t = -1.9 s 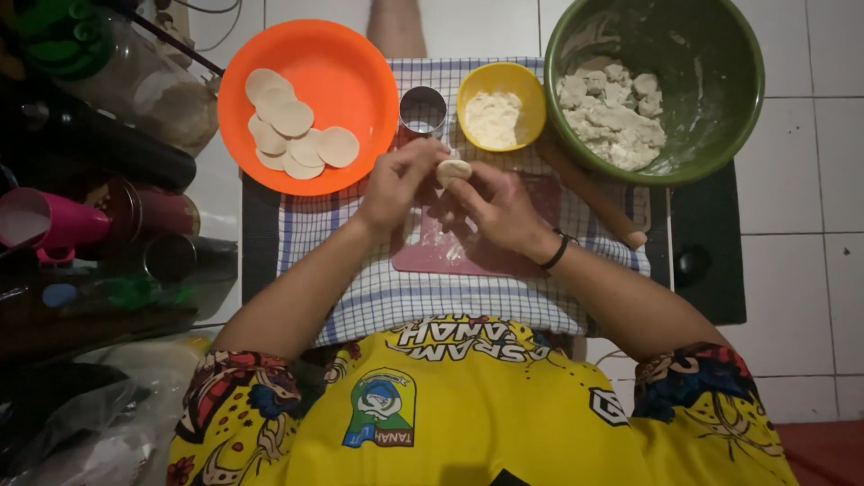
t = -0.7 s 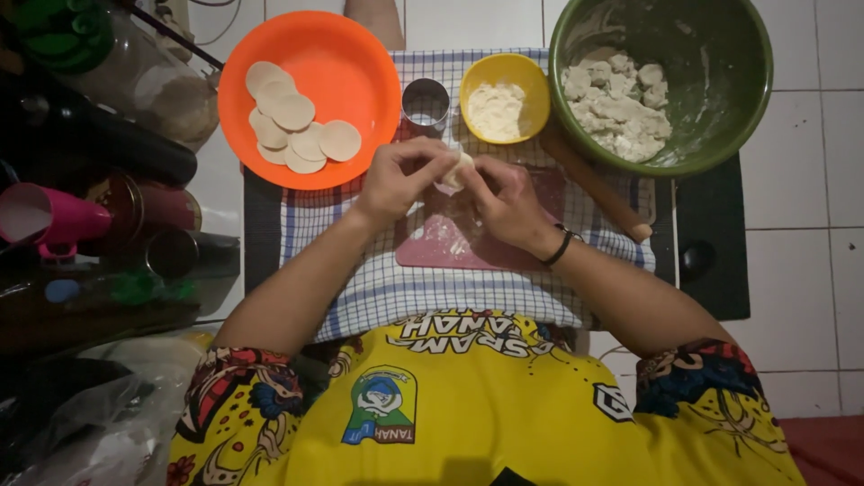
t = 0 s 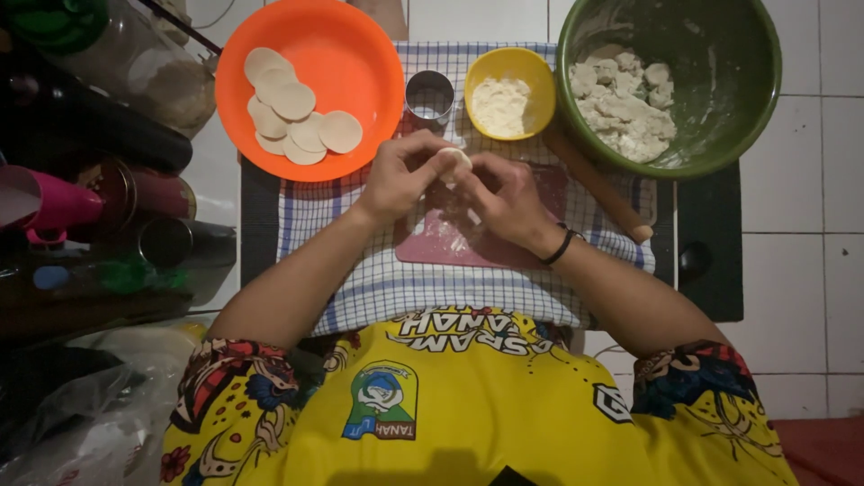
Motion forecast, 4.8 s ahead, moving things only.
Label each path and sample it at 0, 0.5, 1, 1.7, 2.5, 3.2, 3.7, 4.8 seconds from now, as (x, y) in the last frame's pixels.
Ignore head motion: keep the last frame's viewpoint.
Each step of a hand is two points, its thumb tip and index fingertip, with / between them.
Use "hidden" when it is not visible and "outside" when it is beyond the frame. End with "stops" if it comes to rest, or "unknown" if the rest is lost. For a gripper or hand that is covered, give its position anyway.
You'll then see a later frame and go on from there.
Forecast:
right hand: (453, 176)/(453, 176) (460, 174)/(459, 185) (456, 160)/(460, 169) (459, 177)/(467, 160) (455, 168)/(460, 155) (454, 177)/(458, 137) (451, 176)/(461, 151) (456, 174)/(459, 167)

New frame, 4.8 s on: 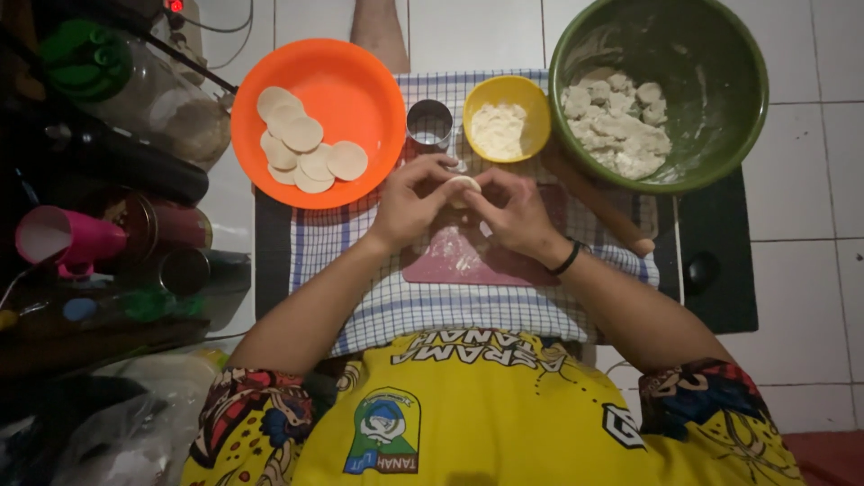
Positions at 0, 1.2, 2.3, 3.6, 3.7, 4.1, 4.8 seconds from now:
round dough disc: (462, 188) (464, 175) (452, 167) (453, 197) (452, 196) (444, 189) (448, 196)
left hand: (466, 188)/(461, 182) (474, 169)/(470, 173) (460, 159)/(460, 162) (459, 185)/(459, 187) (455, 186)/(455, 187) (439, 188)/(439, 186) (450, 189)/(453, 188)
right hand: (459, 198)/(462, 190) (460, 194)/(457, 170) (446, 185)/(449, 171) (451, 205)/(458, 187) (447, 203)/(455, 185) (440, 200)/(444, 213) (439, 206)/(447, 217)

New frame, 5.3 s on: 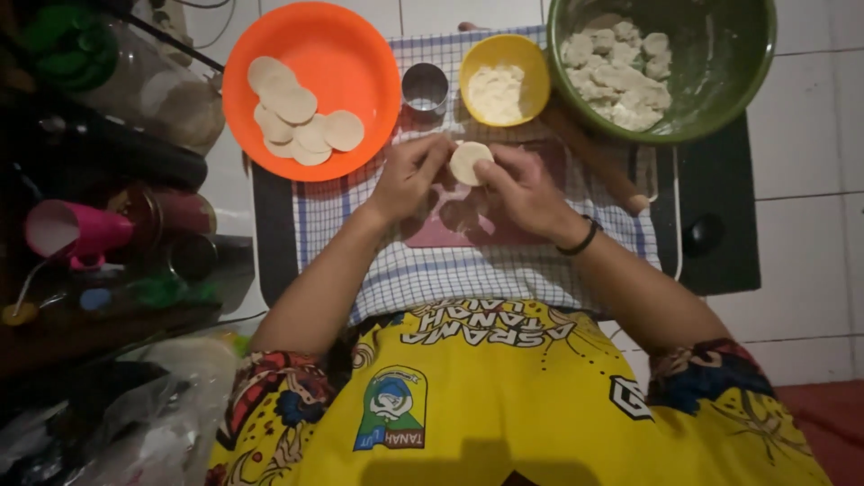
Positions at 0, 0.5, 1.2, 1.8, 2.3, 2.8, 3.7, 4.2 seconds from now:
round dough disc: (471, 163) (466, 183) (471, 170) (463, 174) (460, 158) (463, 168) (462, 164) (463, 160)
left hand: (445, 141)/(462, 161) (443, 144)/(458, 162) (452, 153)/(457, 171) (463, 151)/(466, 167) (458, 145)/(463, 150) (466, 160)/(463, 160) (459, 152)/(454, 182) (461, 158)/(446, 184)
right hand: (473, 167)/(481, 192) (469, 182)/(483, 194) (472, 175)/(483, 190) (464, 177)/(473, 188) (453, 168)/(469, 188) (457, 173)/(466, 184) (465, 170)/(468, 172) (456, 169)/(470, 191)

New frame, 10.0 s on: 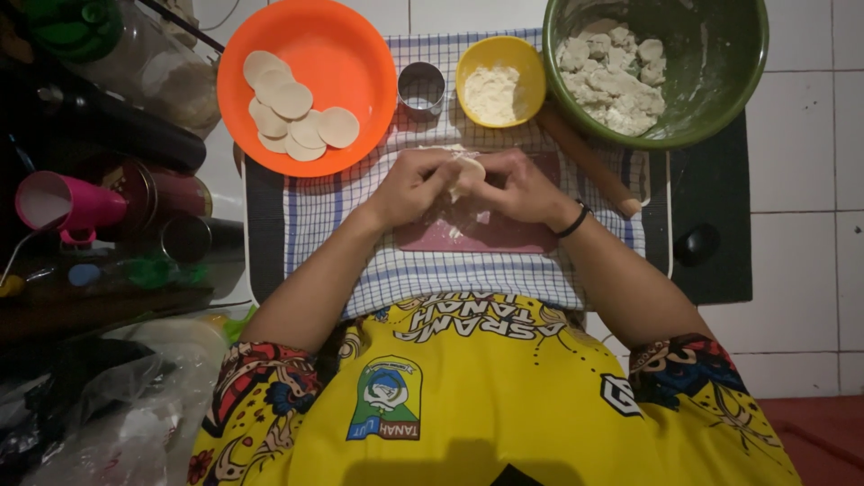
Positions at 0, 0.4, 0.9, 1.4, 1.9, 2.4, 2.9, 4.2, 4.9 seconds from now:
left hand: (458, 164)/(449, 189) (456, 159)/(451, 186) (463, 165)/(444, 192) (463, 163)/(450, 196) (457, 158)/(443, 191) (459, 161)/(438, 192) (469, 174)/(445, 200) (470, 188)/(447, 201) (461, 168)/(446, 193)

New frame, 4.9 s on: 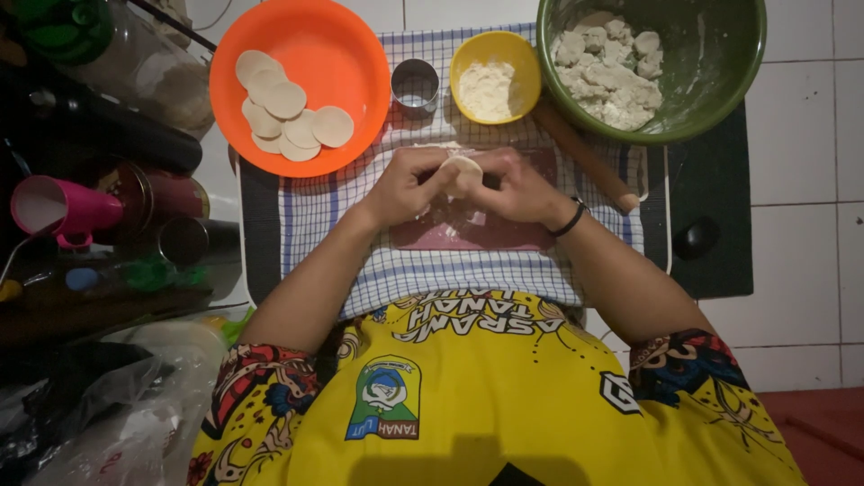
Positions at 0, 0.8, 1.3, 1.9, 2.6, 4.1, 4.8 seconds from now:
left hand: (458, 164)/(443, 190) (460, 160)/(445, 190) (451, 156)/(438, 190) (463, 163)/(450, 189) (459, 164)/(448, 190) (458, 165)/(453, 176) (456, 163)/(442, 192)

